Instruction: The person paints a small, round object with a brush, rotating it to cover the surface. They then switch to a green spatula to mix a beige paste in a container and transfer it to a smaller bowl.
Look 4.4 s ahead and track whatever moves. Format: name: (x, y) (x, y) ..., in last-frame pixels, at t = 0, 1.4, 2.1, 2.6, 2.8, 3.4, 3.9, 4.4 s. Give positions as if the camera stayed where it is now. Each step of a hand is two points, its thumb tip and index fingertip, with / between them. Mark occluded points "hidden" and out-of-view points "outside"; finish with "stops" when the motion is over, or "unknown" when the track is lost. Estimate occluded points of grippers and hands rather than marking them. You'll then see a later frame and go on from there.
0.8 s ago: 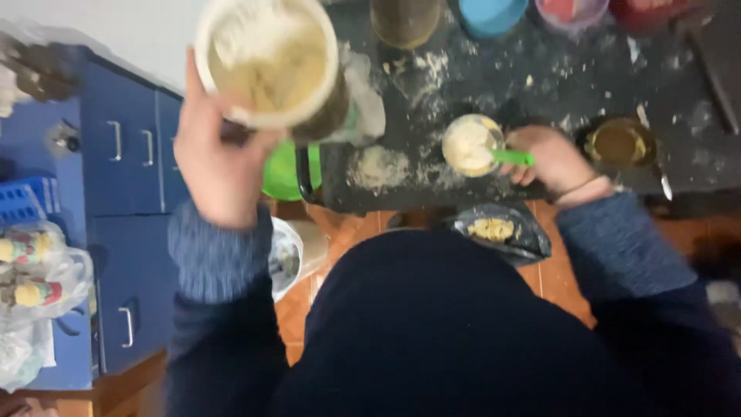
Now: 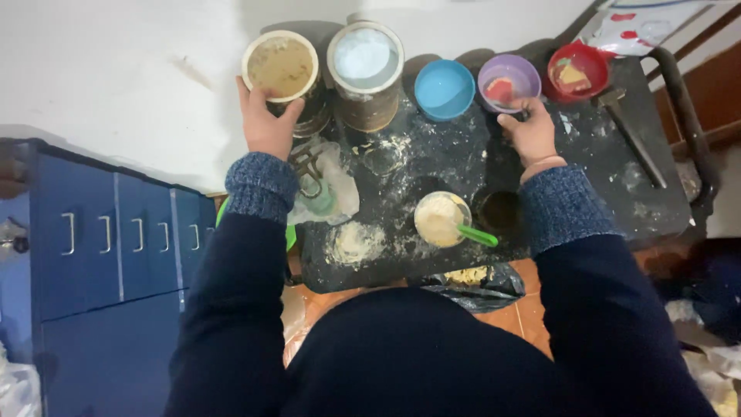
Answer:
white-rimmed canister of beige powder: (286, 78) (308, 181) stops
purple bowl containing a denture: (508, 83) (496, 259) (501, 258) (504, 255) (515, 235) (527, 136) hidden hidden
green-handled spatula: (474, 234) (474, 234) (474, 234) (474, 234) (474, 234) (474, 234) (479, 286) (506, 261)
clear cup of beige paste: (442, 219) (442, 219) (442, 219) (442, 219) (442, 219) (442, 219) (442, 219) (460, 262)
left hand: (297, 102)/(271, 92) (415, 281)/(412, 253) (418, 296)/(412, 263) (417, 297)/(412, 264) (413, 295)/(409, 265) (391, 291)/(390, 268) (446, 306)/(429, 233) (458, 311)/(448, 240)
right hand: (500, 118)/(509, 104) (508, 294)/(522, 285) (513, 293)/(528, 288) (515, 287)/(529, 281) (525, 264)/(536, 260) (523, 148)/(544, 144) (469, 316)/(467, 275) (486, 282)/(478, 269)

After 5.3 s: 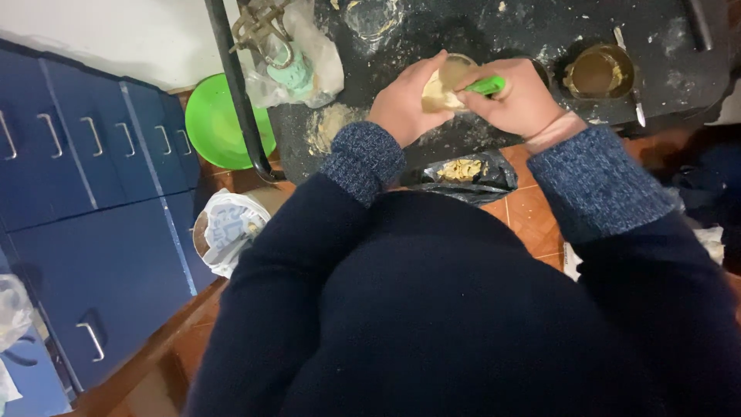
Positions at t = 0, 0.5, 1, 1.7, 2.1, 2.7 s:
green-handled spatula: (482, 87) (481, 88) (479, 84) (483, 68) (475, 63) (488, 77)
right hand: (463, 98)/(460, 87) (461, 99)/(460, 89) (459, 97)/(459, 87) (461, 80)/(460, 75) (458, 82)/(451, 74) (467, 86)/(465, 78)

